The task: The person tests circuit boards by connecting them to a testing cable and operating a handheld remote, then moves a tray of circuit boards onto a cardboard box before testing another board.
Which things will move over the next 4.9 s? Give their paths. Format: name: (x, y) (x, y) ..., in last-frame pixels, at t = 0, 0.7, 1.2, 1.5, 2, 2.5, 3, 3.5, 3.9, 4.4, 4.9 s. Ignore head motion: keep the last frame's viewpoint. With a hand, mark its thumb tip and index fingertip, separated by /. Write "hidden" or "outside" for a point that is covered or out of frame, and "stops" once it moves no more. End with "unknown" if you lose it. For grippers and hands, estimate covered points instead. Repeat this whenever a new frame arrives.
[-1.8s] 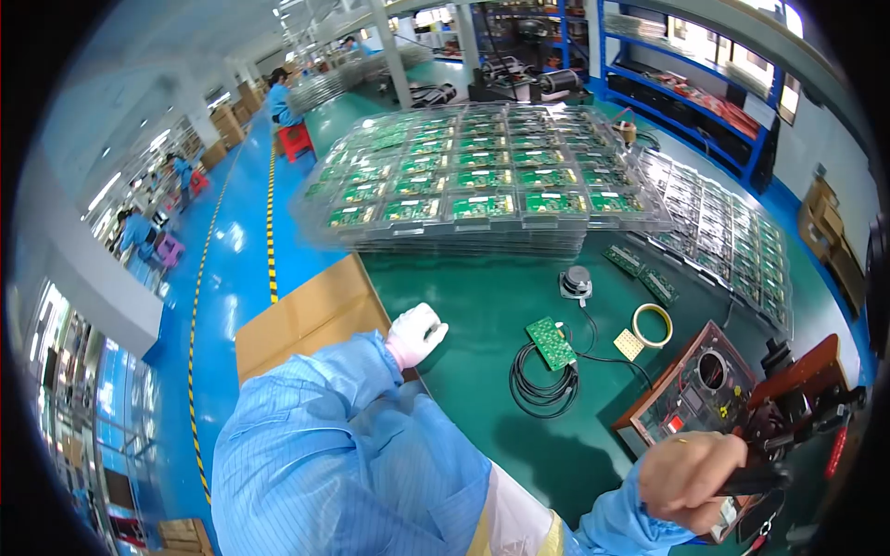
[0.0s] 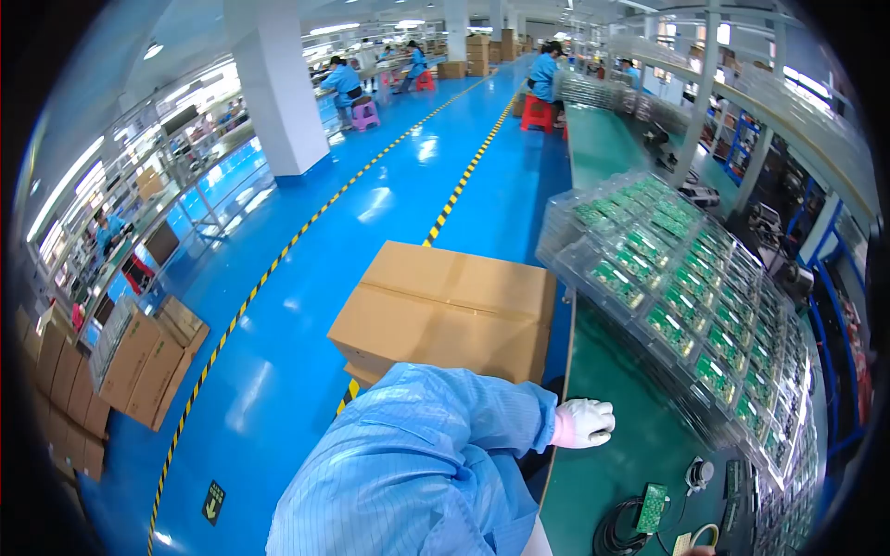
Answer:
black handheld remote: hidden (654, 535) (657, 530) (667, 542) (654, 545) outside outside outside outside outside (688, 504)

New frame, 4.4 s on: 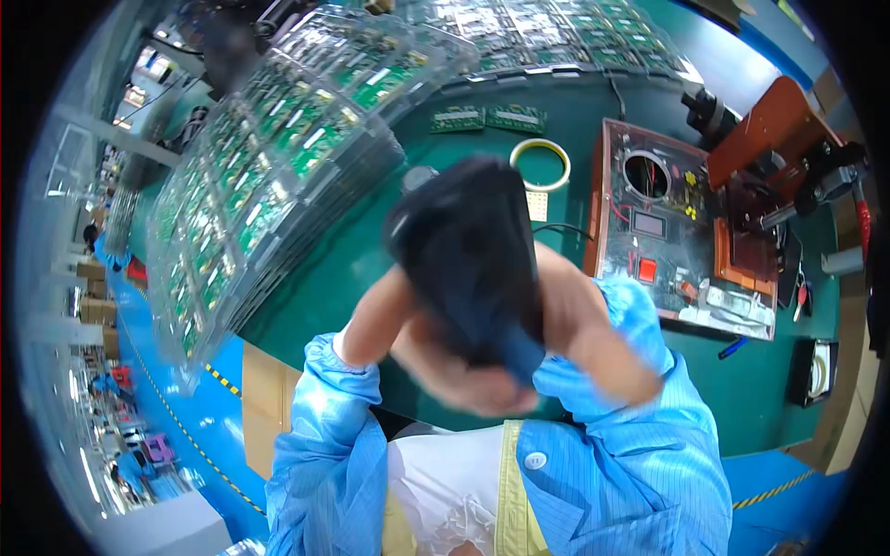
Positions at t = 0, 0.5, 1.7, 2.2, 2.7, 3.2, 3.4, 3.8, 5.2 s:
green circuit board: hidden hidden (400, 289) (402, 307) (387, 325) (385, 321) (361, 317) (433, 334) hidden
black handheld remote: (470, 264) (357, 327) (436, 287) (432, 285) (421, 306) (423, 309) (432, 255) (406, 302) (431, 279)
coiled black test cable: hidden hidden (464, 316) (468, 325) (476, 333) (472, 328) (462, 305) stops
left hand: (394, 323)/(405, 319) (370, 356)/(374, 306) (378, 285)/(392, 295) (375, 304)/(382, 318) (358, 321)/(365, 332) (340, 314)/(350, 317) (334, 314)/(346, 314) (411, 327)/(406, 332) (155, 264)/(155, 250)
right hand: (630, 447)/(355, 372) (385, 385)/(360, 325) (460, 291)/(455, 277) (446, 298)/(450, 289) (435, 317)/(439, 308) (442, 314)/(448, 302) (436, 275)/(444, 263) (419, 311)/(420, 297) (427, 295)/(431, 290)

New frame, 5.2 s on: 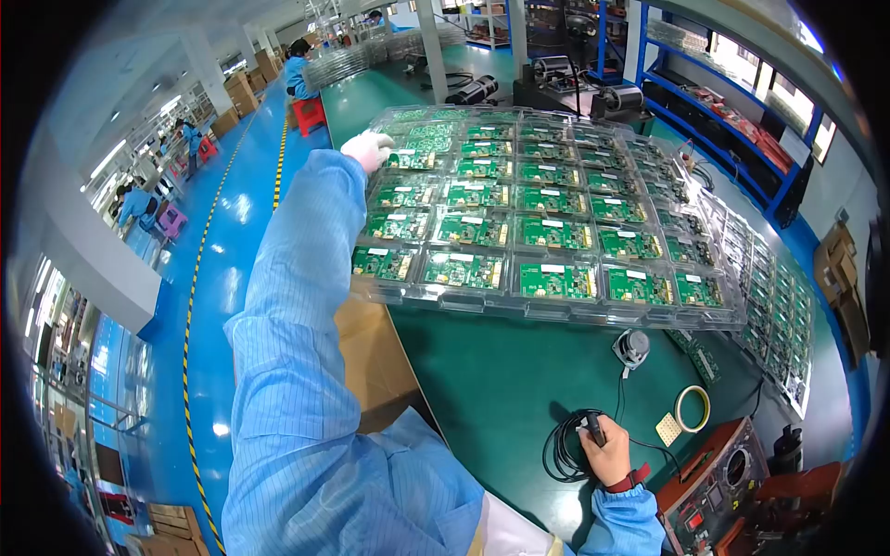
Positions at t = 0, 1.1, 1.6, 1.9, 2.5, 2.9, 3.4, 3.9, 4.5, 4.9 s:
green circuit board: hidden hidden hidden (428, 142) (542, 423) (589, 443) (602, 437) (601, 435) (602, 397) (600, 389)
black handheld remote: (595, 428) (593, 430) (593, 431) (588, 431) (597, 421) (640, 415) (641, 414) (631, 417) (671, 413) (644, 413)
coiled black test cable: (573, 445) (573, 445) (573, 445) (573, 445) (573, 445) (573, 445) (573, 445) (573, 445) (596, 440) (595, 437)
left hand: (382, 156)/(392, 146) (425, 169)/(440, 152) (416, 147)/(420, 136) (405, 143)/(409, 131) (517, 409)/(536, 392) (584, 431)/(599, 419) (596, 422)/(603, 415) (594, 423)/(602, 416) (597, 381)/(606, 369) (593, 371)/(604, 359)
right hand: (583, 435)/(588, 434) (583, 437)/(588, 434) (583, 439)/(589, 434) (582, 442)/(587, 431) (586, 433)/(590, 427) (617, 423)/(613, 422) (623, 422)/(622, 421) (620, 428)/(624, 427) (642, 412)/(645, 412) (631, 418)/(629, 420)

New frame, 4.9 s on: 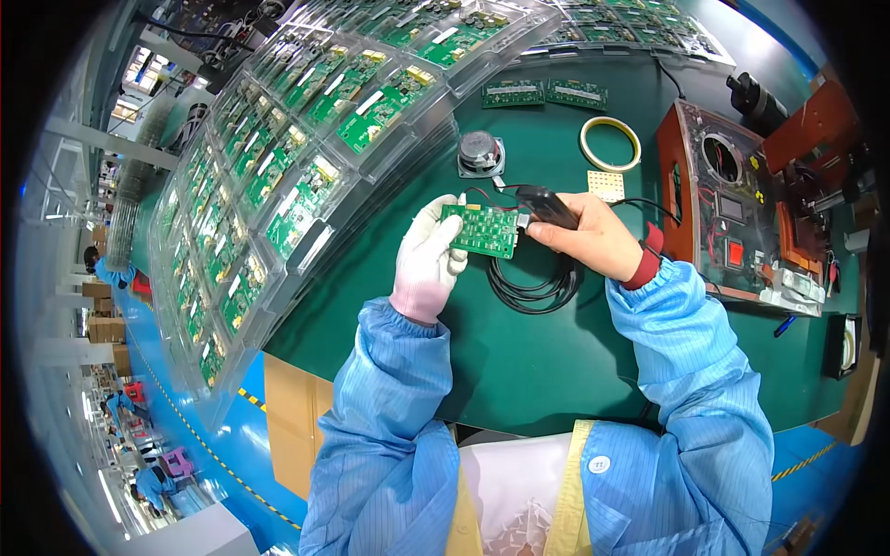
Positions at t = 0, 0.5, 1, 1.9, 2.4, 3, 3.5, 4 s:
green circuit board: (480, 231) (482, 236) (511, 271) stops
black handheld remote: (548, 207) (544, 217) (620, 227) (595, 324) (553, 373) (549, 381) (520, 378) (521, 380)
coiled black test cable: (534, 274) (540, 279) (551, 293) stops
left hand: (451, 224)/(453, 200) (454, 228)/(449, 201) (481, 242)/(481, 239) (493, 166)/(462, 130) (489, 160)/(459, 132) (492, 162)/(460, 131) (461, 192)/(449, 183) (463, 197)/(448, 216)
right hand: (539, 227)/(540, 231) (541, 239)/(548, 245) (634, 246)/(625, 215) (596, 355)/(579, 323) (558, 378)/(534, 373) (556, 387)/(537, 388) (525, 386)/(515, 385) (528, 389)/(517, 388)

